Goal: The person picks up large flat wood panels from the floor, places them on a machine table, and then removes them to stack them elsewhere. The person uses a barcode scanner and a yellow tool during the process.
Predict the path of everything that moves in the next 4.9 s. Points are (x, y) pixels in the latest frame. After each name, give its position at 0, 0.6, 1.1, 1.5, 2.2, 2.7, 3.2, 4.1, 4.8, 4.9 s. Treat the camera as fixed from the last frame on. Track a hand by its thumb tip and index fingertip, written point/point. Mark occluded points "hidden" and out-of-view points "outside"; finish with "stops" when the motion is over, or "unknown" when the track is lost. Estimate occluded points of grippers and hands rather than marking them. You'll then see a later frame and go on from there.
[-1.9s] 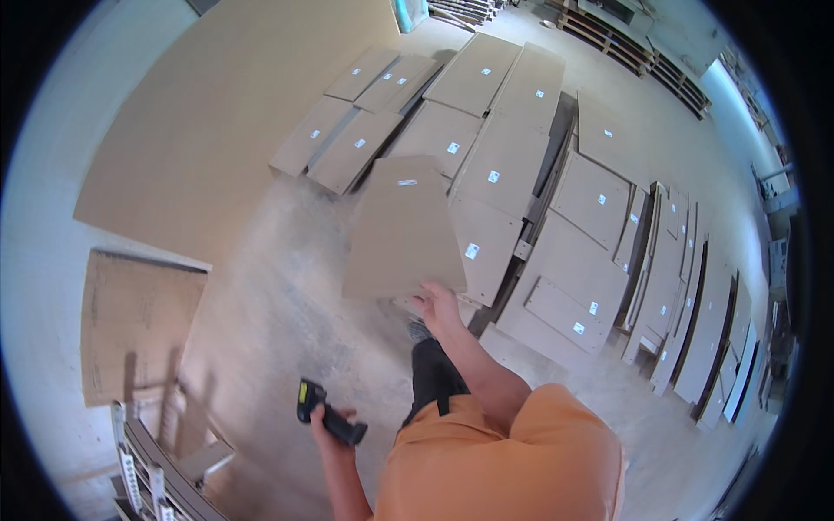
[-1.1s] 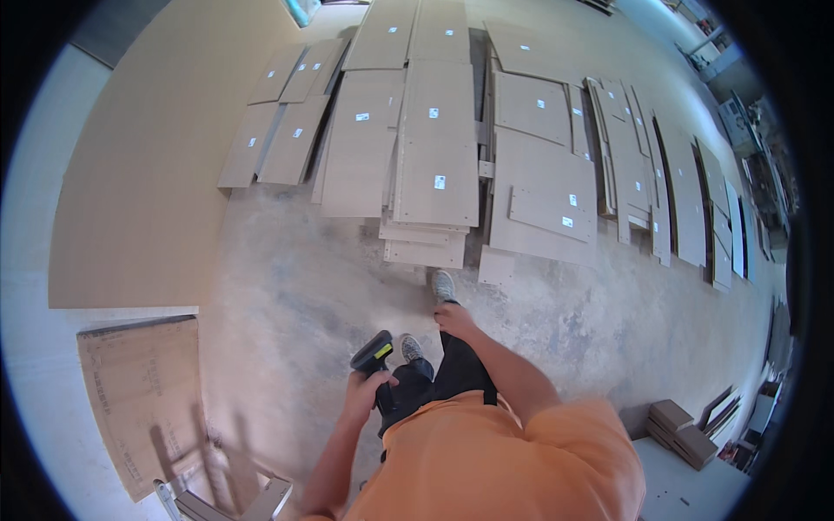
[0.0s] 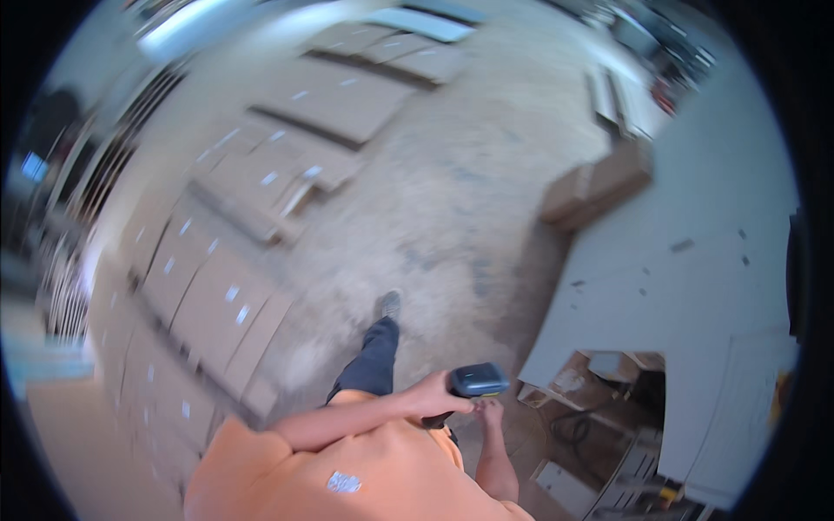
black handheld barcode scanner: (469, 387) (537, 164) (551, 88) (603, 85) (631, 80) (646, 107) (623, 105) (643, 115) (662, 136) (662, 136)
large wide wood panel: hidden (642, 114) (642, 114) (642, 114) (642, 114) (642, 114) (645, 120) (646, 125) (659, 146) (659, 147)
left hand: (475, 403)/(468, 397) (543, 173)/(538, 175) (556, 95)/(554, 97) (604, 85)/(602, 88) (635, 82)/(633, 85) (646, 106)/(644, 107) (625, 106)/(624, 106) (645, 114)/(642, 113) (661, 135)/(658, 134) (661, 135)/(658, 133)
right hand: (481, 400)/(479, 400) (492, 319)/(488, 323) (575, 149)/(573, 153) (587, 127)/(584, 128) (640, 119)/(638, 120) (647, 140)/(645, 141) (646, 152)/(647, 159) (647, 142)/(646, 145) (670, 180)/(666, 183) (669, 180)/(666, 183)

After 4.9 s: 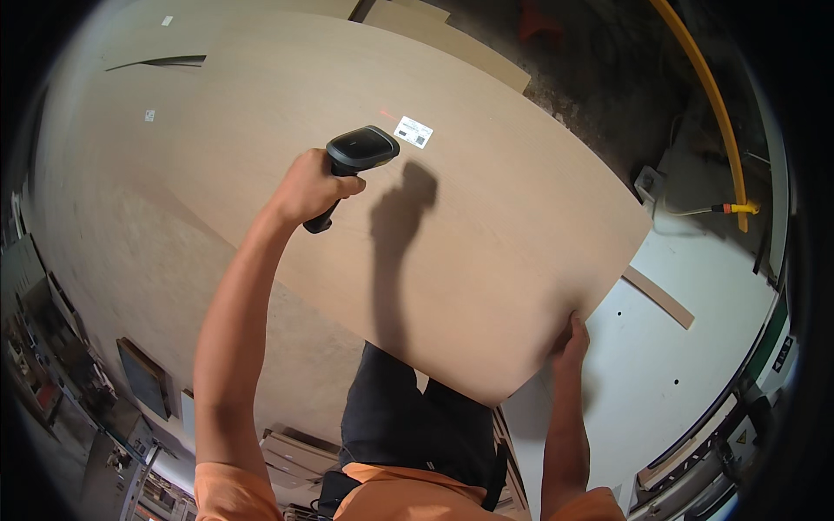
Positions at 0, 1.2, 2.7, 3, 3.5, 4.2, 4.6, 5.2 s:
black handheld barcode scanner: (352, 159) (428, 409) (711, 399) (751, 339) (763, 310) (790, 249) hidden (725, 300)
large wide wood panel: (410, 191) (348, 130) stops
left hand: (354, 184)/(341, 186) (448, 424)/(433, 415) (693, 410)/(687, 399) (736, 356)/(731, 345) (750, 329)/(747, 314) (791, 264)/(785, 257) unknown
right hand: (577, 313)/(570, 306) (513, 224)/(517, 231) (626, 256)/(625, 257) (649, 223)/(645, 226) (700, 201)/(692, 204) (749, 347)/(742, 335) (777, 322)/(763, 310) (711, 249)/(704, 251)

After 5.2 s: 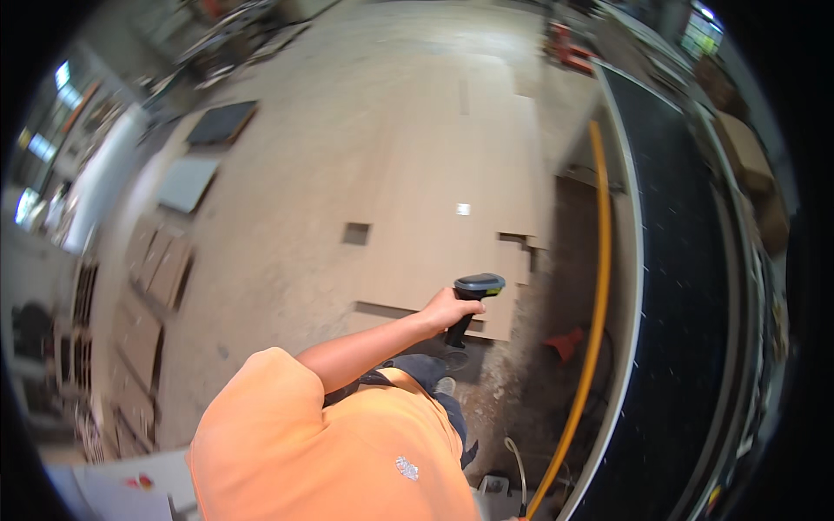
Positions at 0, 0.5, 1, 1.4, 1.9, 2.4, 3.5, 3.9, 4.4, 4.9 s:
black handheld barcode scanner: (472, 297) (322, 320) (189, 337) (163, 372) (149, 407) (147, 399) (166, 391) (161, 383) (152, 369) (144, 364)
left hand: (484, 309)/(478, 309) (330, 326)/(331, 328) (190, 334)/(196, 335) (163, 367)/(169, 370) (146, 402)/(152, 403) (146, 396)/(149, 398) (166, 388)/(168, 388) (160, 381)/(162, 381) (151, 369)/(154, 371) (140, 371)/(146, 373)
right hand: (513, 510)/(506, 506) (512, 415)/(506, 422) (361, 297)/(367, 298) (296, 304)/(302, 305) (170, 299)/(174, 298) (156, 342)/(163, 343) (171, 347)/(176, 348) (168, 341)/(173, 342) (174, 364)/(180, 361) (191, 410)/(192, 413)

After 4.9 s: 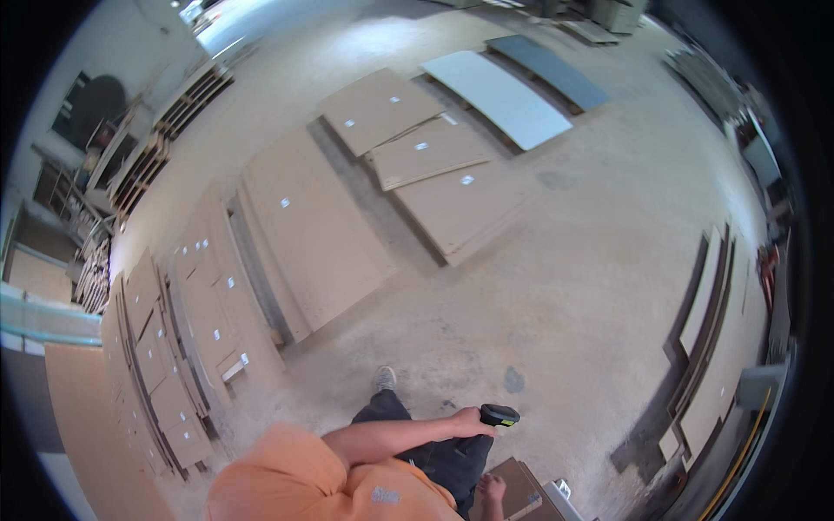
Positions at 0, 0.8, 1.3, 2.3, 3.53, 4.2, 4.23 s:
black handheld barcode scanner: (496, 417) (664, 507) (699, 517) hidden hidden hidden hidden
left hand: (493, 433)/(483, 429) (660, 516)/(656, 512) (697, 520)/(695, 519) unknown
right hand: (487, 473)/(484, 476) (564, 498)/(558, 499) (621, 511)/(616, 508) outside outside unknown

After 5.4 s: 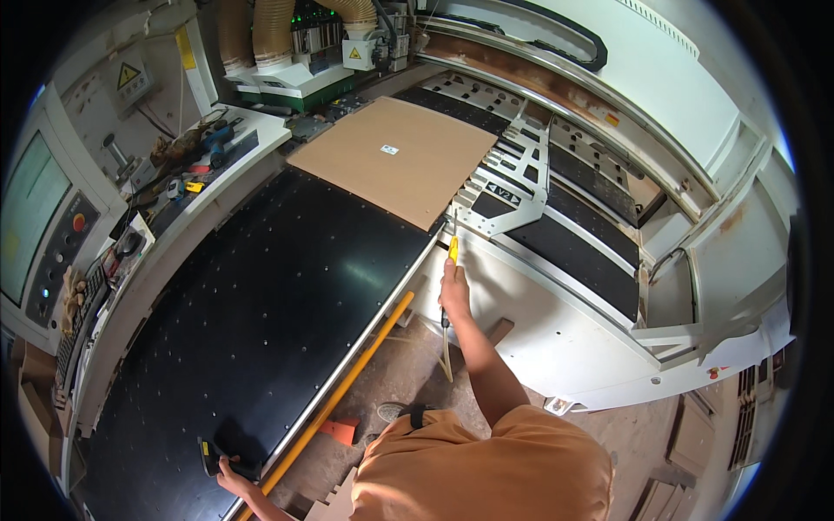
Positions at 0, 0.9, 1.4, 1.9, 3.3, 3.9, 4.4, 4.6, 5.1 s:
black handheld barcode scanner: (222, 460) (225, 461) (257, 381) (254, 388) (432, 519) outside outside outside outside
yellow air blow gun: (452, 251) (405, 193) (429, 221) (357, 335) (357, 335) (357, 335) (357, 335) (357, 335) hidden
square wood panel with corner holes: (395, 156) (395, 156) (395, 156) (395, 156) (319, 448) (355, 478) (356, 499) (341, 506) outside
left hand: (220, 455)/(229, 458) (221, 456)/(231, 456) (262, 380)/(274, 383) (258, 383)/(264, 389) (437, 519)/(433, 510) outside outside outside outside
right hand: (451, 260)/(446, 276) (406, 199)/(410, 216) (436, 229)/(432, 241) (438, 260)/(440, 258) (446, 447)/(452, 444) (380, 327)/(384, 328) (306, 366)/(327, 370) (301, 373)/(319, 377) (208, 405)/(225, 402)

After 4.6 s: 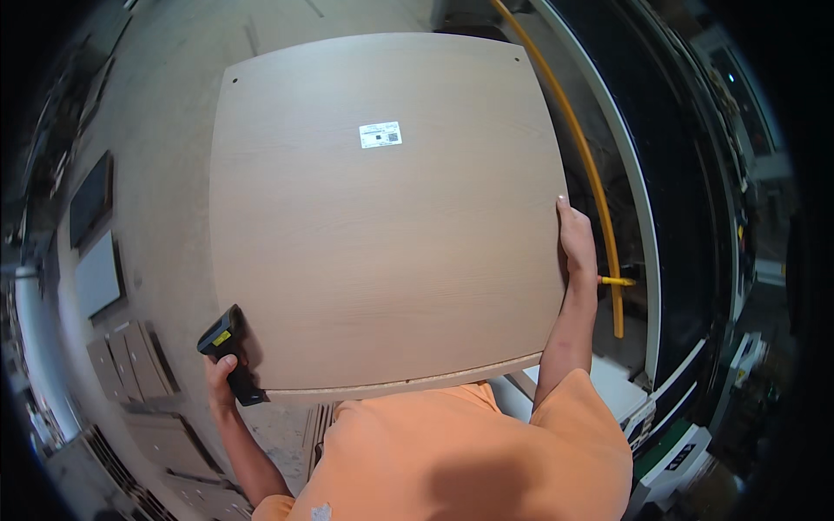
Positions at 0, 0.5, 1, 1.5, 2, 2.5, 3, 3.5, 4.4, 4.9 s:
black handheld barcode scanner: (229, 349) (255, 349) (306, 424) (253, 413) (206, 453) (192, 479) (175, 470) (170, 451) (172, 430) (156, 435)
square wood panel with corner holes: (388, 208) (334, 91) (293, 213) (195, 253) (150, 354) (151, 413) (146, 415) (150, 407) stops
left hand: (233, 359)/(236, 337) (263, 353)/(259, 337) (311, 419)/(322, 418) (247, 412)/(257, 400) (200, 455)/(210, 447) (189, 478)/(193, 475) (173, 469)/(176, 468) (169, 449)/(172, 448) (171, 434)/(177, 432) (160, 442)/(159, 434)
right hand: (564, 199)/(550, 212) (514, 64)/(514, 84) (397, 94)/(419, 101) (264, 88)/(291, 80) (151, 222)/(166, 202) (134, 316)/(142, 299) (139, 343)/(145, 335) (141, 358)/(148, 352) (188, 380)/(190, 378) (252, 409)/(258, 409)

